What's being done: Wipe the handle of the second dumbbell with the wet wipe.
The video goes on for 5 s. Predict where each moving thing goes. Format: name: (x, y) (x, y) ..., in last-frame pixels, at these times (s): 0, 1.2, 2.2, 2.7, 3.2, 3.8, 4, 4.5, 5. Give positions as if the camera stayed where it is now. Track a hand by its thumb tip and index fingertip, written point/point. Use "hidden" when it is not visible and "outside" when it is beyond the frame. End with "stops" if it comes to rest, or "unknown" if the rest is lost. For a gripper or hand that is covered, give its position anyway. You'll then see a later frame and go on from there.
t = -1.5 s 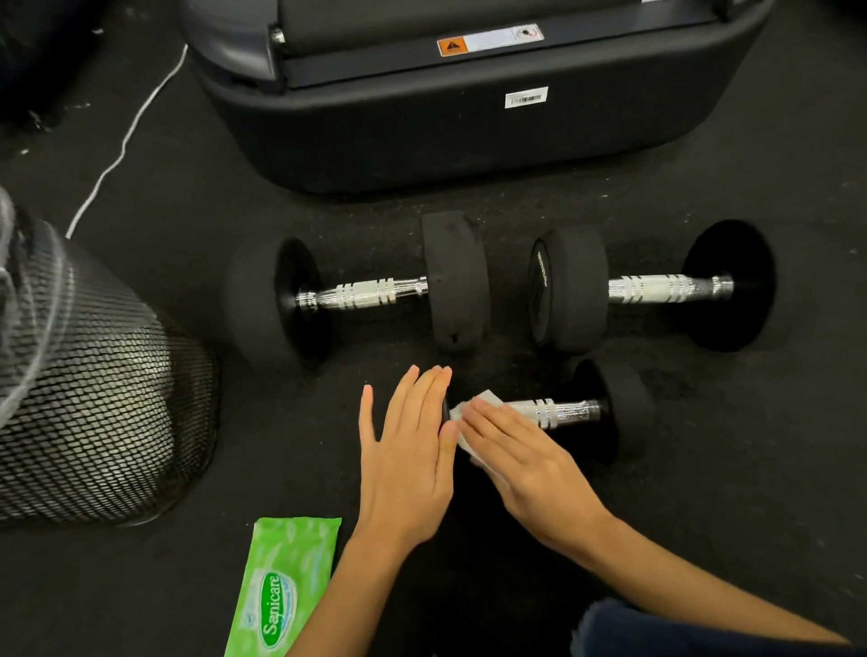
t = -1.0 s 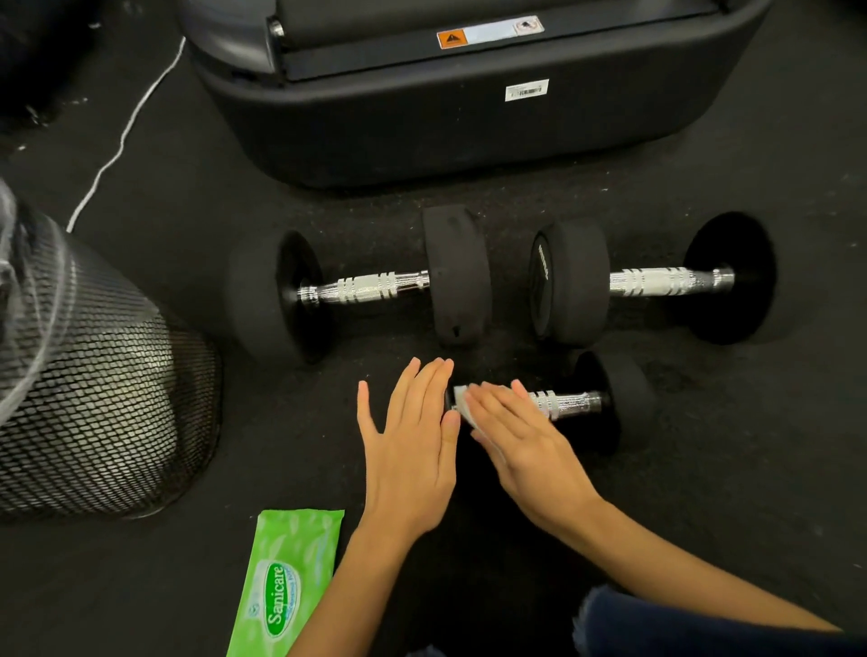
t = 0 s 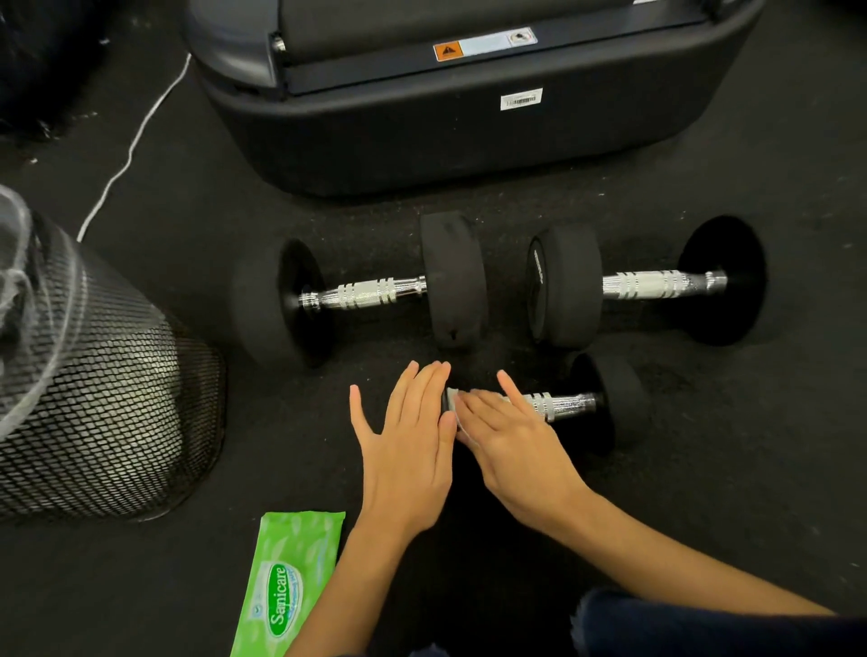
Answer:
white wet wipe: (461, 404) (460, 406) (478, 419) (481, 414) (478, 421) (479, 429) (482, 415) (472, 415) (479, 430)
right hand: (468, 431)/(460, 405) (470, 412)/(455, 400) (487, 458)/(463, 411) (491, 434)/(470, 406) (489, 440)/(465, 425) (479, 445)/(452, 409) (489, 428)/(466, 395) (476, 422)/(455, 400) (495, 452)/(462, 413)

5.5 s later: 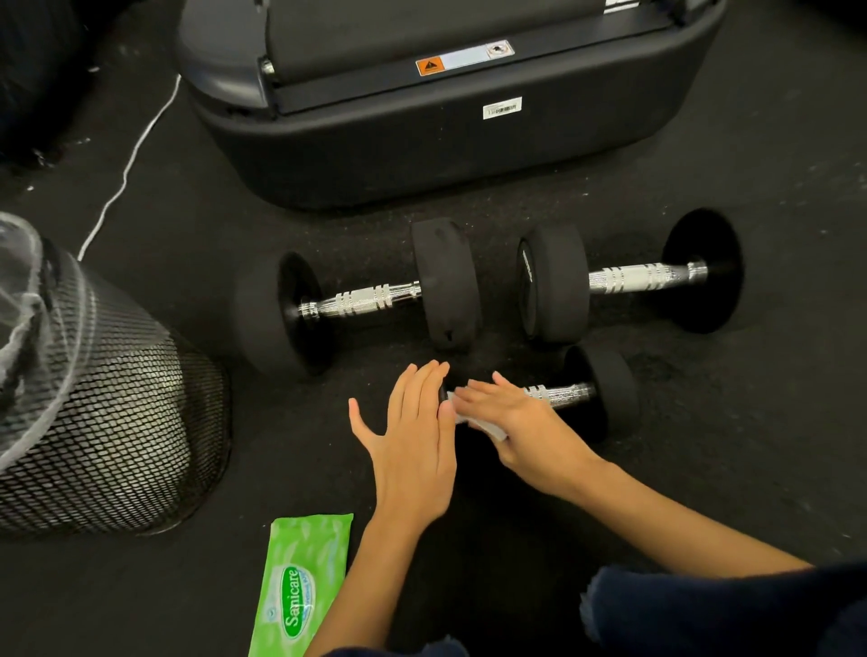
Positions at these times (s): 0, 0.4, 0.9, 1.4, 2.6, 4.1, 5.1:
white wet wipe: (477, 420) (489, 432) (477, 409) (479, 415) (502, 489) (550, 402) (556, 398)
left hand: (442, 400)/(443, 364) (443, 400)/(444, 364) (443, 399)/(446, 364) (443, 404)/(447, 365) (446, 403)/(445, 363) (543, 437)/(568, 384) (559, 424)/(562, 385)
right hand: (487, 429)/(451, 394) (472, 434)/(447, 412) (471, 413)/(452, 400) (478, 415)/(458, 402) (490, 488)/(479, 485) (595, 380)/(619, 336) (601, 375)/(619, 330)

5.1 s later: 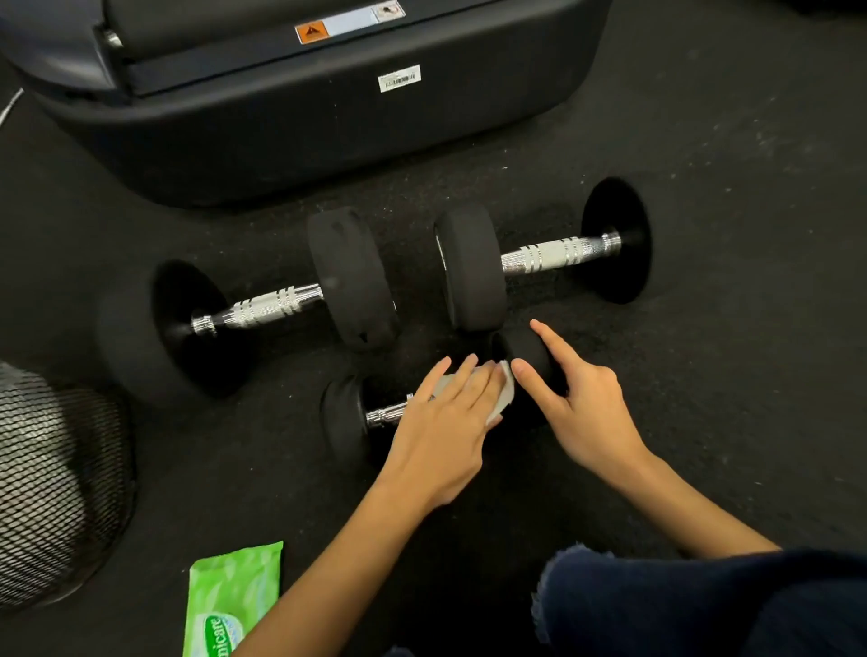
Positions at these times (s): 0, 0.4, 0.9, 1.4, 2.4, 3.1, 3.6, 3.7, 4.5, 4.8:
white wet wipe: (482, 389) (478, 389) (465, 393) (487, 393) (479, 401) (469, 401) (470, 397) (467, 396) (481, 385) (491, 377)
left hand: (486, 417)/(489, 374) (476, 422)/(481, 372) (514, 444)/(503, 391) (492, 399)/(486, 367) (460, 423)/(482, 371) (463, 423)/(476, 376) (466, 416)/(480, 377) (462, 423)/(475, 380) (478, 387)/(478, 370) (498, 349)/(490, 354)
right hand: (519, 364)/(538, 312) (519, 366)/(538, 315) (521, 366)/(535, 314) (517, 365)/(535, 314) (519, 367)/(538, 316) (524, 373)/(540, 316) (523, 372)/(537, 315) (520, 373)/(536, 316) (525, 366)/(539, 317) (498, 390)/(499, 349)

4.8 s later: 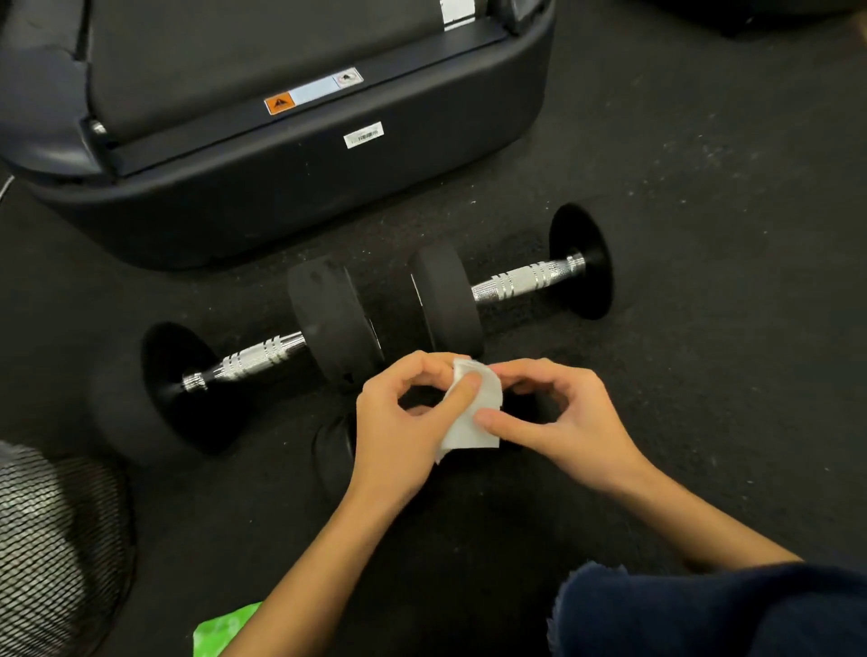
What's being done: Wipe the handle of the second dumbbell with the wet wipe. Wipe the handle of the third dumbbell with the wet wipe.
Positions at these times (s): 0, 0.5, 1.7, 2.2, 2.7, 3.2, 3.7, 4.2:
white wet wipe: (469, 406) (517, 370) (501, 300) (495, 297) (500, 293) (486, 289) (493, 298) (499, 292)
left hand: (473, 378)/(466, 384) (510, 348)/(479, 341) (494, 308)/(447, 229) (493, 307)/(446, 228) (494, 307)/(447, 228) (495, 301)/(446, 228) (493, 305)/(448, 228) (490, 310)/(454, 245)
right hand: (477, 418)/(474, 378) (533, 341)/(504, 352) (502, 314)/(478, 286) (483, 312)/(468, 287) (507, 307)/(478, 282) (481, 299)/(464, 275) (492, 312)/(472, 279) (500, 299)/(484, 273)

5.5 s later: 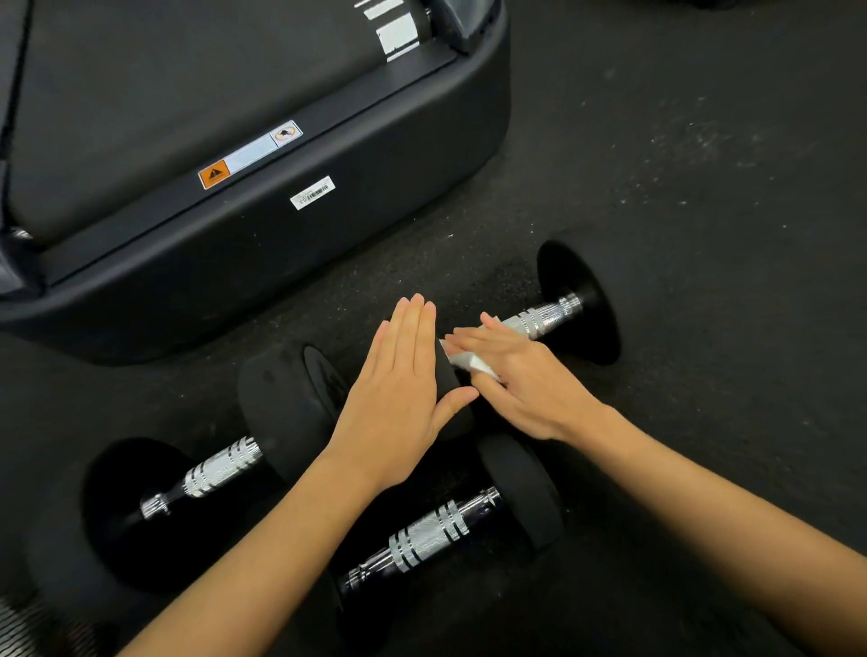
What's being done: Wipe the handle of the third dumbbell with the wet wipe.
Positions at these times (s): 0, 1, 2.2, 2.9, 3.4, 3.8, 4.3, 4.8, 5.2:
white wet wipe: (470, 360) (494, 362) (485, 355) (469, 359) (461, 357) (469, 359) stops
right hand: (470, 366)/(443, 349) (506, 381)/(473, 341) (493, 368)/(455, 365) (468, 363)/(447, 340) (482, 366)/(448, 335) (469, 350)/(451, 341) (461, 356)/(451, 342) (461, 364)/(446, 341) (484, 367)/(451, 337)

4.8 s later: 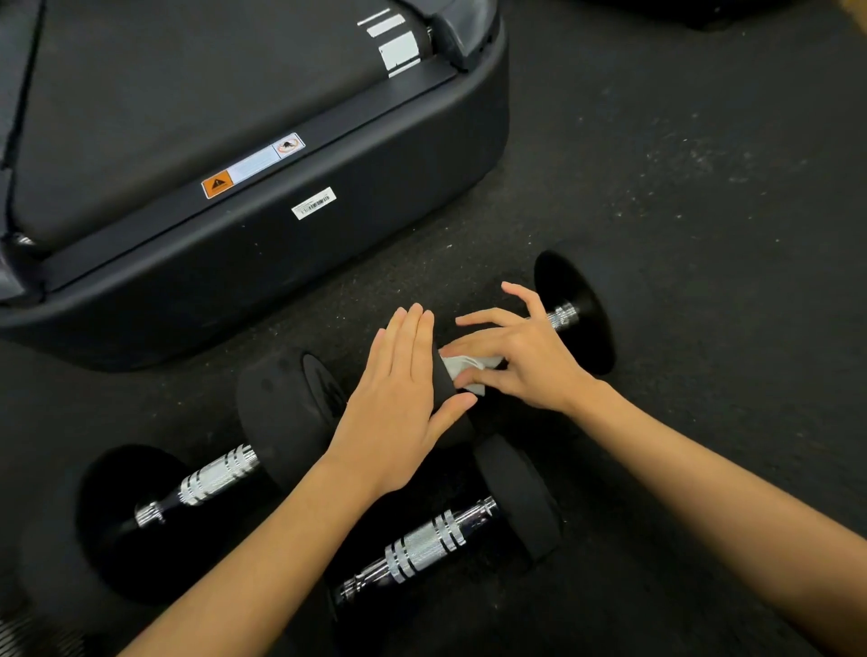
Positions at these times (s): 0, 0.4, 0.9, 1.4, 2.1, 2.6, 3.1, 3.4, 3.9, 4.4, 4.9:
white wet wipe: (467, 371) (471, 368) (473, 363) (457, 359) (473, 372) (526, 384) (566, 378) (560, 376) (554, 321) stops
left hand: (467, 388)/(424, 317) (469, 390)/(423, 316) (470, 391)/(424, 317) (469, 388)/(424, 316) (469, 391)/(424, 320) (477, 387)/(431, 307) (569, 358)/(571, 345) (553, 345)/(553, 357) (588, 337)/(570, 319) (538, 350)/(540, 329) (537, 356)/(541, 305)
right hand: (459, 373)/(444, 350) (482, 376)/(449, 346) (468, 372)/(455, 348) (449, 359)/(453, 354) (497, 375)/(460, 343) (519, 384)/(498, 380) (586, 377)/(578, 350) (598, 358)/(598, 338) (579, 307)/(620, 243) (591, 298)/(620, 244) (595, 301)/(620, 246)

